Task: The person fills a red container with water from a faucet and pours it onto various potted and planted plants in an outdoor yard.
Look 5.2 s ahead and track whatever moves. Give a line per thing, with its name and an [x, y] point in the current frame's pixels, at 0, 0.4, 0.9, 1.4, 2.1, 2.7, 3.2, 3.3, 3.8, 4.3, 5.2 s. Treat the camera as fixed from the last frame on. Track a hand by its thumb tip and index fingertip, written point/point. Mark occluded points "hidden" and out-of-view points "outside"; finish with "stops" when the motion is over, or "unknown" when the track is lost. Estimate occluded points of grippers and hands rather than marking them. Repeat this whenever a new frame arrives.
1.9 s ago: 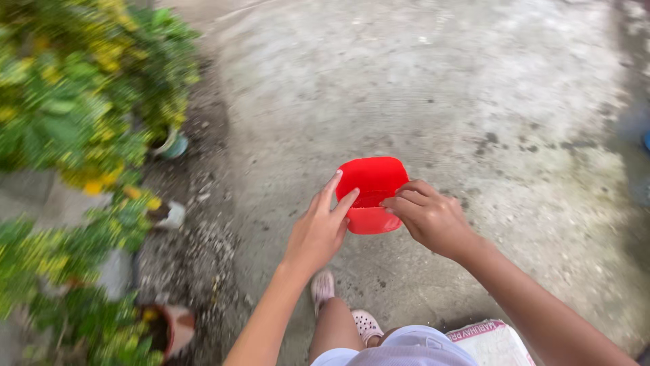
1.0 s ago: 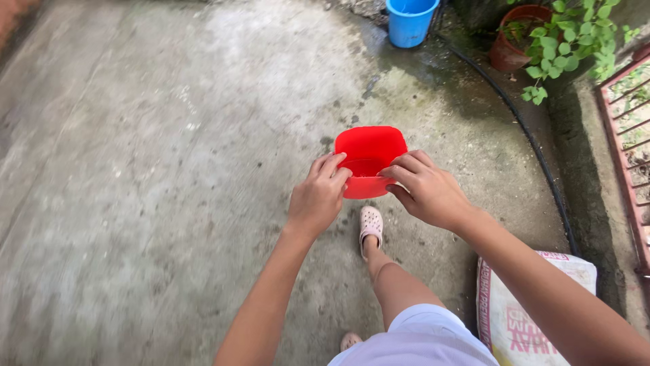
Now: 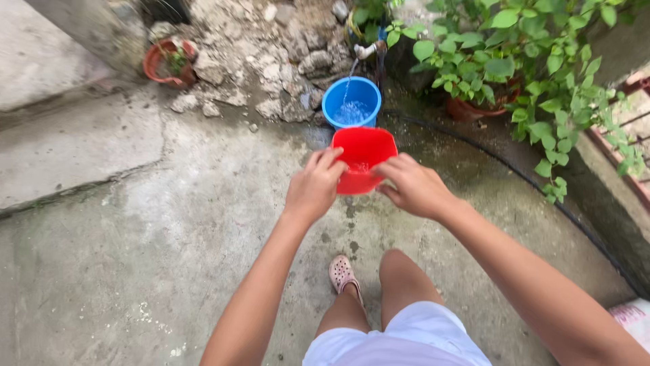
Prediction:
red plastic container: [363, 160] [348, 95] [348, 110] [358, 136] [367, 101] [273, 30] outside outside outside outside outside
left hand: [335, 177]/[342, 172] [328, 102]/[333, 91] [334, 106]/[333, 93] [331, 122]/[330, 114] [314, 122]/[313, 115] [254, 73]/[251, 63] [139, 1]/outside outside outside outside outside
right hand: [381, 193]/[376, 175] [354, 110]/[355, 104] [356, 109]/[356, 111] [360, 134]/[363, 140] [363, 111]/[367, 110] [287, 45]/[284, 41] outside outside outside outside outside

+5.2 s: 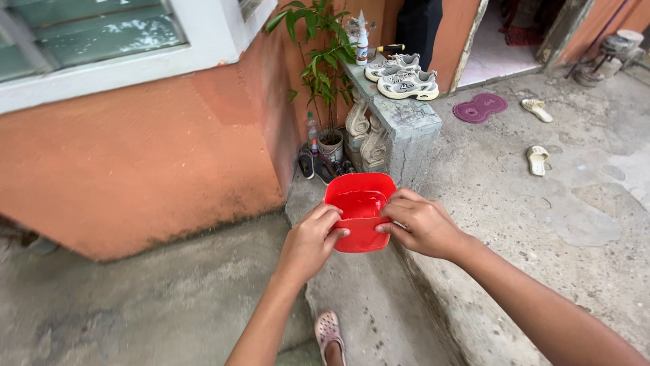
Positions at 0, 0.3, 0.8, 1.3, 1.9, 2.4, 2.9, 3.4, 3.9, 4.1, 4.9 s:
red plastic container: [360, 211] [338, 142] [345, 83] [352, 62] [344, 71] [346, 71] [350, 73] [349, 75] [356, 69] [357, 63] [344, 53]
left hand: [345, 232]/[336, 221] [326, 152]/[322, 142] [321, 93]/[330, 81] [321, 78]/[336, 77] [314, 61]/[332, 57] [313, 63]/[326, 59] [315, 63]/[327, 59] [312, 61]/[327, 57] [314, 62]/[326, 60] [315, 63]/[326, 60] [317, 62]/[333, 62]
right hand: [380, 230]/[385, 221] [350, 148]/[356, 144] [350, 86]/[352, 83] [353, 66]/[356, 67] [344, 69]/[345, 71] [345, 69]/[345, 71] [348, 71]/[346, 73] [345, 71]/[345, 73] [341, 70]/[343, 72] [337, 66]/[339, 69] [345, 54]/[348, 56]

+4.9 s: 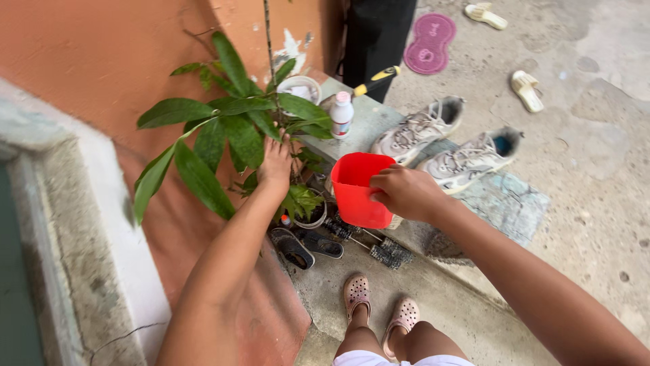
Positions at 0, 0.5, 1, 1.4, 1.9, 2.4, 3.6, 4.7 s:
red plastic container: [363, 190] [518, 257] outside outside outside outside outside outside
left hand: [263, 176]/[286, 151] [399, 213]/[391, 176] outside outside outside outside outside outside
right hand: [373, 198]/[375, 192] [535, 277]/[532, 268] outside outside outside outside outside outside

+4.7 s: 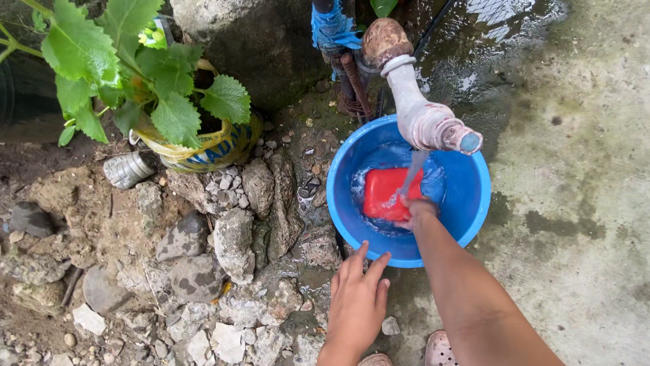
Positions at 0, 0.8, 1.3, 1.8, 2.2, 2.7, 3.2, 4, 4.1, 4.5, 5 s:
red plastic container: [392, 194] outside hidden hidden hidden hidden hidden hidden hidden hidden hidden
left hand: [385, 282]/[385, 252] outside unknown
right hand: [402, 194]/[413, 193] outside unknown

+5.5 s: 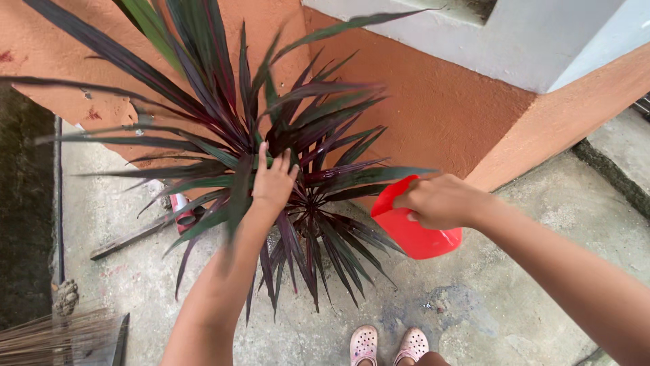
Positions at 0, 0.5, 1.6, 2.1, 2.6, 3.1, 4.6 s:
red plastic container: [415, 219] [387, 202] [384, 219] [381, 217] [388, 219] [374, 210] outside
left hand: [283, 183]/[295, 164] [264, 178]/[275, 160] [249, 185]/[261, 164] [253, 181]/[266, 161] [257, 180]/[268, 160] [260, 183]/[272, 160] outside
right hand: [413, 219]/[401, 209] [402, 210]/[393, 199] [387, 220]/[379, 214] [376, 214]/[370, 211] [387, 218]/[378, 214] [376, 209]/[369, 205] outside

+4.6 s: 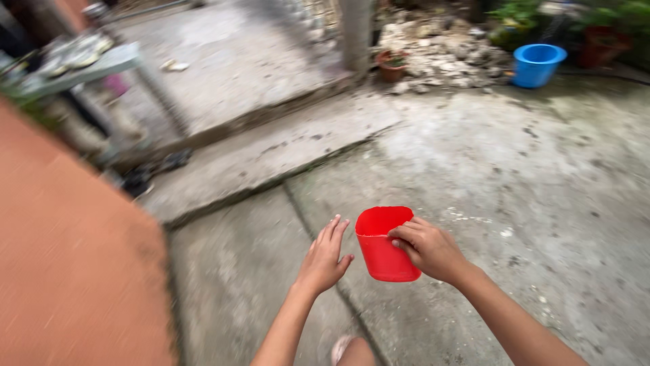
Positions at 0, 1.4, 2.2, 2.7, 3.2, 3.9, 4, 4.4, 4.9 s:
red plastic container: [387, 243] [525, 8] outside outside outside outside outside outside outside
left hand: [350, 258]/[344, 222] [509, 13]/[510, 7] outside outside outside outside stops
right hand: [397, 242]/[394, 237] [536, 13]/[533, 11] outside outside outside outside outside outside outside

